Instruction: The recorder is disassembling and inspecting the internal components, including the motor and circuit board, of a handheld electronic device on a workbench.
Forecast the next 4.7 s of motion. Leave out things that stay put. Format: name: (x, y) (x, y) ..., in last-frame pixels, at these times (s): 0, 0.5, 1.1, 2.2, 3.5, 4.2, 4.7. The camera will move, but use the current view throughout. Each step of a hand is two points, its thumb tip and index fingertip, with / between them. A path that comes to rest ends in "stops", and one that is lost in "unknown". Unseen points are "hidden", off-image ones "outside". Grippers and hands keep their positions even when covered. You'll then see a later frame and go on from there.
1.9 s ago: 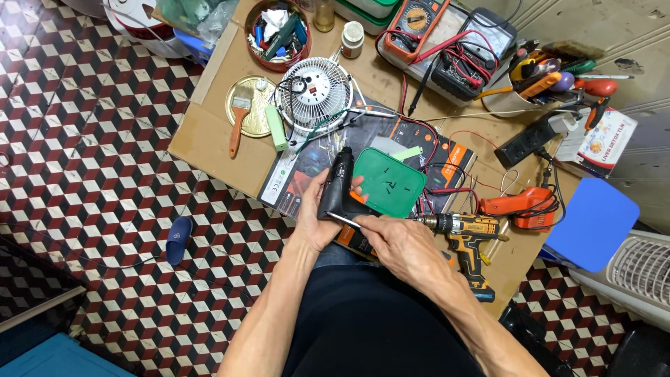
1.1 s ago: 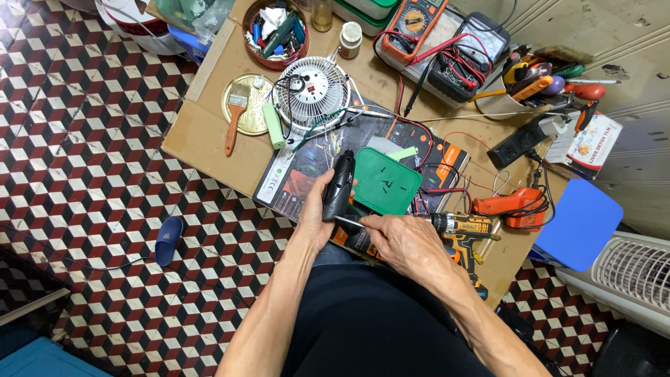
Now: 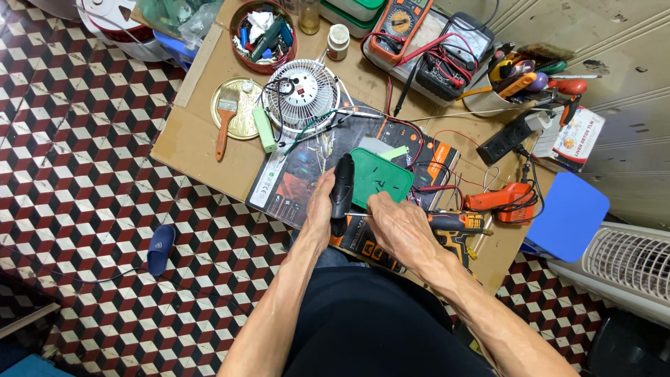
black cordless screwdriver body: (341, 193) (342, 189) (342, 178) (351, 172) (349, 201) (325, 187) (321, 193)
large black and orange screwdriver: (408, 220) (415, 220) (417, 212) (426, 222) (457, 213) (386, 250) (368, 249)
left hand: (329, 177)/(341, 167) (330, 171)/(340, 162) (330, 168)/(336, 159) (338, 162)/(343, 154) (331, 178)/(357, 179) (341, 203)/(330, 165) (339, 215)/(323, 165)
right hand: (369, 220)/(379, 213) (371, 217)/(376, 212) (378, 215)/(375, 210) (376, 211)/(380, 207) (445, 176)/(428, 172) (391, 268)/(383, 234) (380, 255)/(367, 242)

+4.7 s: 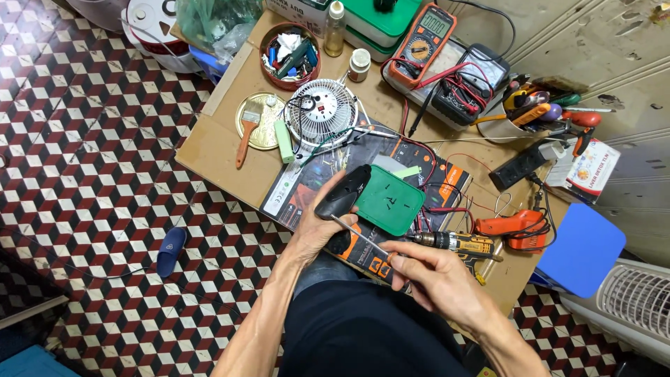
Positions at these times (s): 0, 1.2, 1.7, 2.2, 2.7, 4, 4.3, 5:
black cordless screwdriver body: (341, 199) (344, 199) (353, 204) (368, 191) (379, 186) (376, 198) (379, 201) (400, 196)
large black and orange screwdriver: (385, 252) (385, 252) (396, 240) (458, 186) (449, 189) stops
small blue screwdriver: hidden hidden hidden hidden hidden (543, 159) (562, 182) (539, 180)
left hand: (357, 221)/(344, 173) (360, 222)/(353, 180) (365, 223)/(359, 185) (384, 197)/(371, 174) (391, 197)/(380, 173) (387, 213)/(375, 188) (392, 213)/(380, 188) (415, 212)/(401, 183)
right hand: (395, 261)/(383, 249) (399, 281)/(379, 247) (400, 251)/(399, 241) (464, 195)/(471, 186) (514, 142)/(521, 143) (551, 170)/(556, 174) (588, 206)/(586, 203) (581, 202)/(580, 195)

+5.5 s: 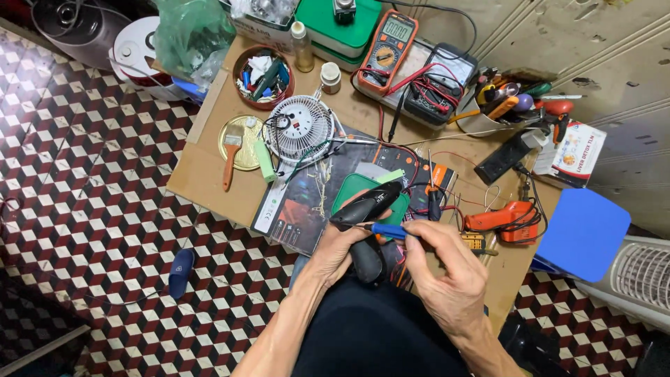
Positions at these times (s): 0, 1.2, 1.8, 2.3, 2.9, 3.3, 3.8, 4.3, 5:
black cordless screwdriver body: (363, 212) (363, 221) (360, 224) (367, 230) (358, 241) (356, 246) (356, 244) (352, 214) (359, 213)
small blue screwdriver: (379, 228) (382, 233) (387, 241) (385, 241) (372, 226) (400, 220) (429, 213) (454, 207) (551, 175)
left hand: (371, 233)/(370, 191) (375, 239)/(366, 202) (373, 242)/(364, 203) (380, 249)/(374, 214) (378, 242)/(379, 218) (377, 249)/(378, 230) (380, 250)/(381, 229) (360, 222)/(359, 219) (358, 225)/(346, 207)
right hand: (410, 238)/(413, 225) (387, 235)/(389, 225) (389, 245)/(387, 234) (391, 254)/(382, 239) (355, 224)/(367, 213) (351, 234)/(350, 220) (350, 231)/(366, 226) (463, 212)/(460, 206) (552, 176)/(556, 176)

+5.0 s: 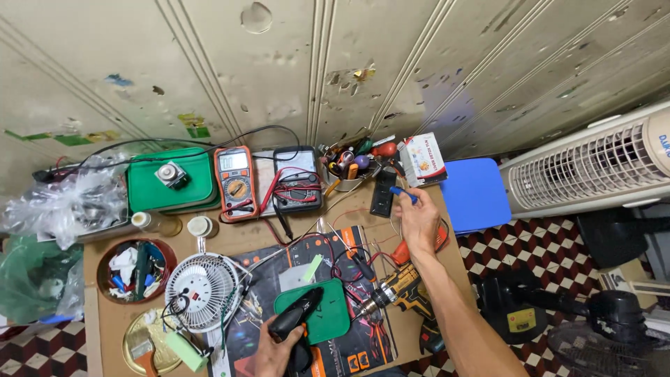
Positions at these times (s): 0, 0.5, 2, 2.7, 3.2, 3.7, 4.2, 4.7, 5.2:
black cordless screwdriver body: (293, 317) (285, 324) (315, 278) stops
small blue screwdriver: (400, 193) (368, 173) hidden hidden hidden hidden hidden hidden hidden
small black and orange precision screwdriver: hidden hidden hidden (382, 174) (373, 169) (376, 167) (351, 150) (342, 151) (331, 153)
wide dark-bristled paintbrush: hidden hidden (324, 91) (332, 74) (354, 96) hidden hidden hidden hidden
tool with round red handle: (385, 150) (385, 150) (385, 150) (385, 150) (369, 145) (356, 124) (377, 118) stops
left hand: (300, 327)/(281, 316) (284, 327)/(258, 315) (295, 131)/(290, 124) (303, 123)/(300, 112) (331, 139)/(332, 128) (363, 201)/(360, 158) (343, 161)/(332, 156) (336, 162)/(325, 160) (331, 162)/(326, 161)
right hand: (401, 194)/(404, 191) (369, 182)/(375, 172) (373, 158)/(378, 145) (380, 168)/(375, 167) (367, 165)/(370, 150) (349, 138)/(341, 136) (365, 174)/(359, 172) (343, 183)/(344, 175) (348, 178)/(349, 176)

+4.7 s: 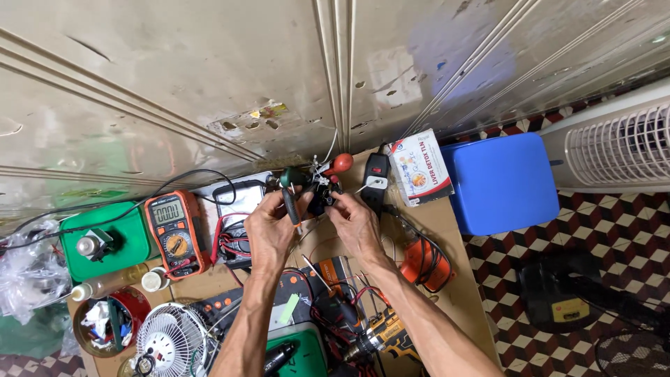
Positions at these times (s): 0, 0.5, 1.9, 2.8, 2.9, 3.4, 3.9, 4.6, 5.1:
black cordless screwdriver body: (278, 357) (278, 357) (278, 357) (278, 357) (278, 357) (278, 357) (278, 357) (278, 357) (296, 327)
black and red screwdriver: hidden hidden hidden hidden hidden (355, 182) (404, 209) (398, 304) outside
small black and orange precision screwdriver: (293, 209) (278, 212) (286, 211) (287, 211) (289, 211) (295, 209) (298, 207) (354, 206) (354, 206)
left hand: (307, 198)/(295, 191) (299, 199)/(296, 193) (309, 201)/(304, 192) (310, 199)/(304, 194) (310, 199)/(303, 194) (319, 198)/(310, 191) (319, 197)/(311, 191) (235, 315)/(222, 291) (299, 367)/(271, 339)
right hand: (328, 209)/(332, 195) (332, 207)/(334, 202) (338, 213)/(338, 207) (342, 200)/(332, 181) (342, 199)/(333, 180) (350, 183)/(354, 170) (447, 219)/(440, 208) (448, 304)/(440, 296) outside

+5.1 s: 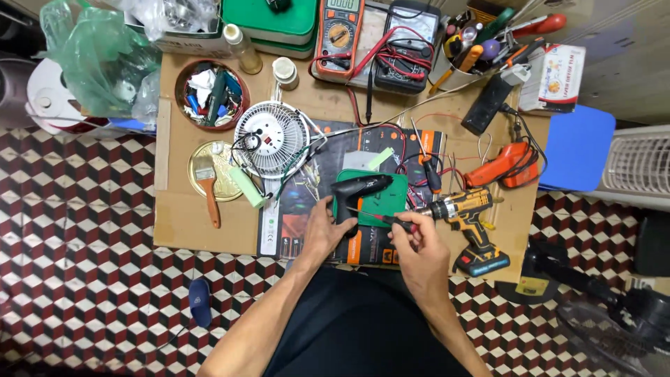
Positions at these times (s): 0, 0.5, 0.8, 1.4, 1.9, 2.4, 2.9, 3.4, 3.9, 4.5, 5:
black and red screwdriver: (389, 220) (371, 219) (363, 216) (339, 216) (345, 216) (348, 215) (351, 212) (349, 212) (345, 215) (382, 219) (432, 182)
left hand: (355, 222)/(330, 197) (351, 208)/(324, 184) (354, 208)/(333, 188) (358, 207)/(337, 192) (357, 205)/(339, 190) (355, 208)/(340, 191) (356, 209)/(342, 190) (356, 208)/(342, 191) (357, 208)/(342, 191) (355, 207)/(339, 187) (352, 212)/(318, 200)
right hand: (396, 228)/(398, 216) (366, 220)/(373, 208) (358, 217)/(363, 204) (338, 225)/(335, 209) (344, 220)/(348, 215) (345, 219)/(349, 212) (349, 216)/(355, 212) (346, 217)/(346, 197) (348, 222)/(341, 195) (384, 232)/(383, 211) (441, 193)/(443, 183)

